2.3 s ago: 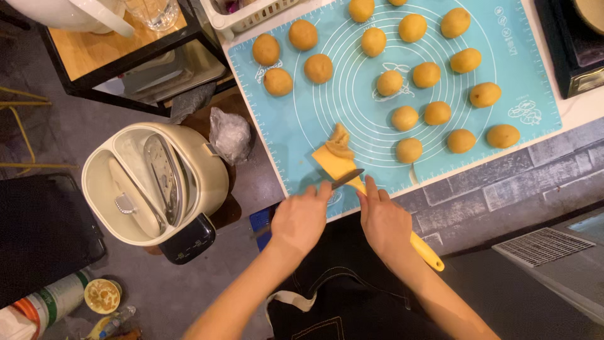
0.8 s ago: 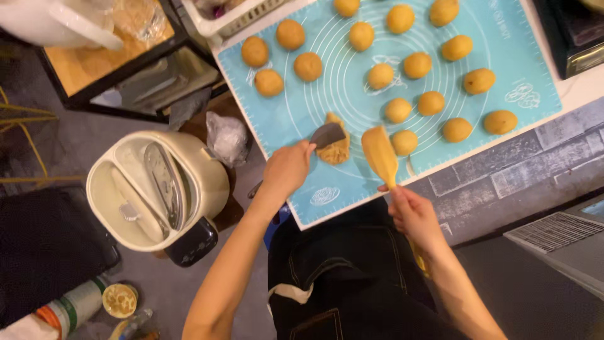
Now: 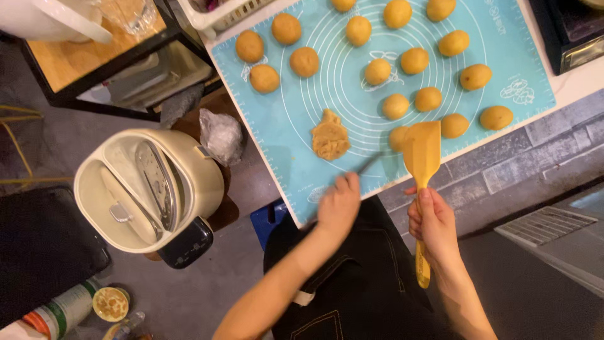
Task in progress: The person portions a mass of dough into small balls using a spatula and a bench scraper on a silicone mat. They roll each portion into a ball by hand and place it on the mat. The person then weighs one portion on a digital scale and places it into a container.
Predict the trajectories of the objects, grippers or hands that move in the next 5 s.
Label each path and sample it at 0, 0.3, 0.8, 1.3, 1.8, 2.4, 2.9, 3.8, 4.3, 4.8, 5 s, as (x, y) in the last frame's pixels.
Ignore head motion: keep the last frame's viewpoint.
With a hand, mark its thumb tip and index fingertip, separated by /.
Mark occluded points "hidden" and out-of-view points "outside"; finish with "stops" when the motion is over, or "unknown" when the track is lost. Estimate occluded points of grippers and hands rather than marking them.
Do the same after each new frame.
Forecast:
yellow silicone spatula: (422, 183) (420, 182) (411, 182) (397, 182) (375, 159) (387, 148) (385, 156) (385, 155) (380, 162) (404, 153) (398, 161)
dark gray silicone spatula: (351, 178) (348, 192) (314, 191) (288, 132) (307, 144) (318, 137) (308, 159) (324, 157) (315, 166) (323, 161) (320, 149)
irregular lump of tan dough: (330, 137) (330, 137) (330, 137) (330, 137) (336, 145) (338, 146) (337, 150) (341, 146) (341, 151) stops
left hand: (341, 182)/(341, 176) (334, 205)/(336, 190) (302, 196)/(307, 186) (275, 130)/(283, 128) (308, 150)/(302, 151) (315, 143)/(311, 139) (309, 166)/(301, 166) (324, 166)/(317, 170) (320, 175)/(315, 177) (324, 168)/(315, 166) (325, 154)/(309, 153)
right hand: (424, 192)/(407, 195) (424, 191)/(408, 192) (413, 190)/(400, 194) (400, 190)/(387, 194) (377, 167)/(372, 163) (390, 154)/(378, 154) (387, 163)/(374, 158) (388, 166)/(377, 162) (385, 168)/(375, 164) (406, 162)/(393, 159) (400, 170)/(387, 165)

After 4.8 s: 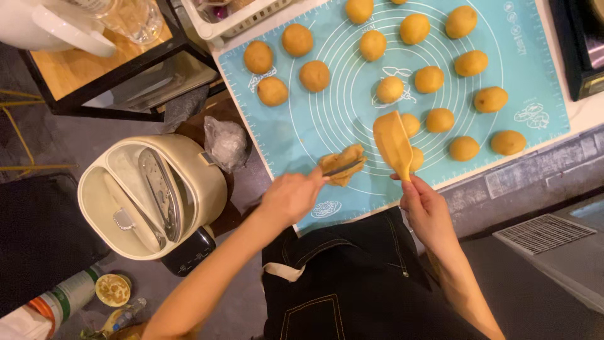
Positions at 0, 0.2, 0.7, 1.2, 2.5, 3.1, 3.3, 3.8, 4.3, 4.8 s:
yellow silicone spatula: (404, 175) (397, 183) (402, 185) (406, 185) (409, 193) (371, 188) (370, 185) (362, 200) (353, 200) (345, 197)
dark gray silicone spatula: (323, 176) (320, 164) (321, 170) (312, 183) (332, 169) (288, 144) (311, 126) (309, 119) stops
left hand: (322, 184)/(314, 179) (324, 169)/(309, 167) (326, 176)/(314, 165) (315, 193)/(299, 186) (335, 175)/(319, 169) (290, 149)/(284, 148) (312, 133)/(313, 113) (355, 219)/(350, 208) (356, 196)/(373, 204) (349, 206)/(336, 206)
right hand: (405, 185)/(392, 180) (399, 192)/(386, 186) (402, 193)/(390, 184) (406, 195)/(393, 186) (409, 203)/(394, 194) (374, 200)/(374, 186) (372, 196)/(372, 185) (369, 213)/(377, 202) (379, 206)/(380, 212) (309, 130)/(291, 120)

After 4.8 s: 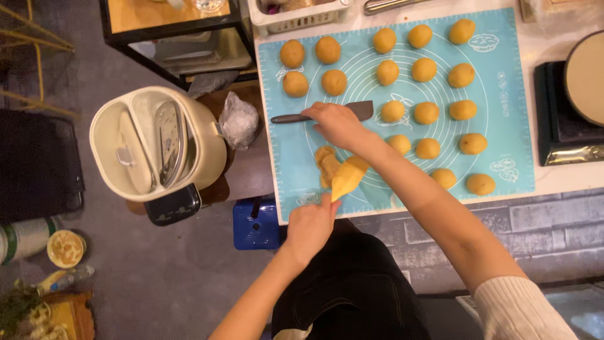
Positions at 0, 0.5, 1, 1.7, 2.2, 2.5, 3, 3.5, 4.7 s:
yellow silicone spatula: (336, 195) (330, 191) (337, 193) (333, 189) (332, 184) (333, 181) (335, 187) (329, 185) (322, 185)
dark gray silicone spatula: (327, 114) (327, 114) (321, 115) (341, 152) (392, 186) (363, 212) (364, 204) (363, 204) (369, 197)
left hand: (338, 203)/(326, 201) (325, 202)/(331, 210) (336, 203)/(333, 206) (329, 193)/(331, 205) (330, 188)/(333, 203) (332, 186)/(336, 201) (334, 191)/(332, 201) (328, 188)/(326, 200) (318, 186)/(316, 202)
right hand: (319, 126)/(306, 113) (324, 126)/(319, 114) (292, 124)/(285, 117) (363, 156)/(357, 156) (399, 225)/(401, 200) (378, 252)/(376, 224) (372, 234)/(371, 214) (370, 236)/(369, 211) (377, 222)/(373, 198)

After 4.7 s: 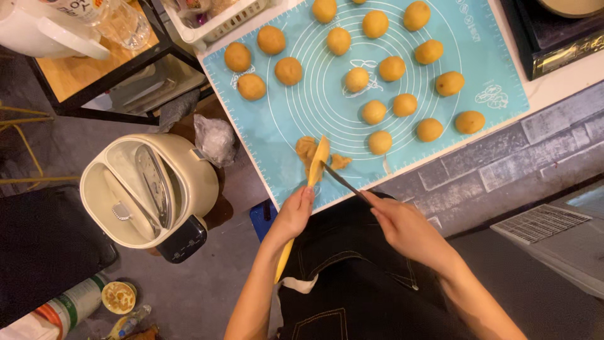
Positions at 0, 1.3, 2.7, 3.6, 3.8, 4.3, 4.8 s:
yellow silicone spatula: (311, 183) (307, 182) (322, 172) (321, 187) stops
dark gray silicone spatula: (355, 191) (353, 206) (374, 187) (363, 177) (348, 165) (346, 175) (350, 159)
left hand: (308, 186)/(312, 202) (301, 176)/(308, 190) (321, 177)/(320, 187) (322, 196)/(311, 179) stops
right hand: (374, 210)/(362, 186) (370, 224)/(356, 207) (396, 219)/(388, 191) (396, 199)/(370, 174) (383, 182)/(353, 161) (367, 189)/(357, 177) (372, 169)/(369, 167)

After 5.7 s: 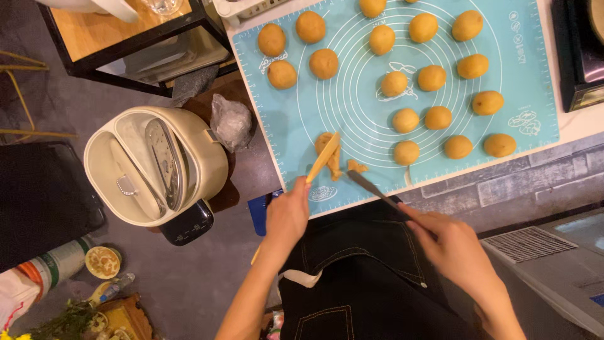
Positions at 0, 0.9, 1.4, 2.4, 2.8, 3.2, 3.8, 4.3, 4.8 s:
yellow silicone spatula: (311, 178) (313, 177) (302, 181) (331, 180) (316, 182) (308, 183) (332, 191) (360, 179) (348, 181)
dark gray silicone spatula: (386, 199) (390, 192) (381, 198) (387, 182) (376, 175) (245, 182) (208, 226) (314, 200) (320, 175)
irregular lump of tan dough: (328, 153) (338, 154) (335, 151) (338, 148) (327, 147) (327, 147) (337, 152) (341, 141) (327, 144)
left hand: (308, 188)/(305, 184) (312, 185)/(307, 178) (301, 186)/(309, 186) (329, 178)/(341, 188) (316, 202)/(322, 190) (253, 191)/(262, 188) (212, 238)/(211, 227) (306, 218)/(305, 200) (310, 203)/(310, 173)
right hand: (410, 226)/(404, 205) (406, 218)/(401, 196) (398, 223)/(391, 201) (403, 207)/(400, 186) (389, 207)/(390, 193) (314, 200)/(311, 205) (330, 191)/(324, 198) (352, 182)/(372, 203) (346, 184)/(350, 206)

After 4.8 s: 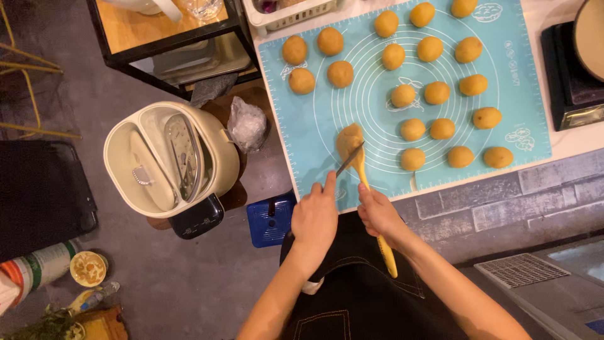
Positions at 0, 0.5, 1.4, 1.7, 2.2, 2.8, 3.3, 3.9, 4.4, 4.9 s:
yellow silicone spatula: (363, 180) (363, 178) (374, 183) (379, 183) (383, 176) (383, 174) (375, 156) (376, 158) (379, 160) (389, 166)
dark gray silicone spatula: (338, 173) (336, 176) (339, 174) (342, 188) (341, 177) (324, 159) (325, 175) (331, 172) (339, 179) (318, 167)
irregular lump of tan dough: (349, 142) (344, 143) (338, 146) (322, 134) stops
left hand: (326, 200)/(329, 170) (326, 199)/(326, 173) (329, 197)/(329, 171) (331, 210)/(332, 182) (332, 204)/(332, 176) (316, 181)/(315, 155) (316, 209)/(314, 172) (324, 208)/(319, 169) (327, 213)/(326, 179) (312, 199)/(309, 167)
right hand: (361, 184)/(364, 205) (362, 186)/(364, 205) (375, 195)/(377, 212) (380, 191)/(385, 210) (386, 179)/(389, 201) (389, 180)/(398, 200) (387, 162)/(386, 159) (387, 171)/(389, 159) (390, 173)/(392, 161) (401, 180)/(402, 164)

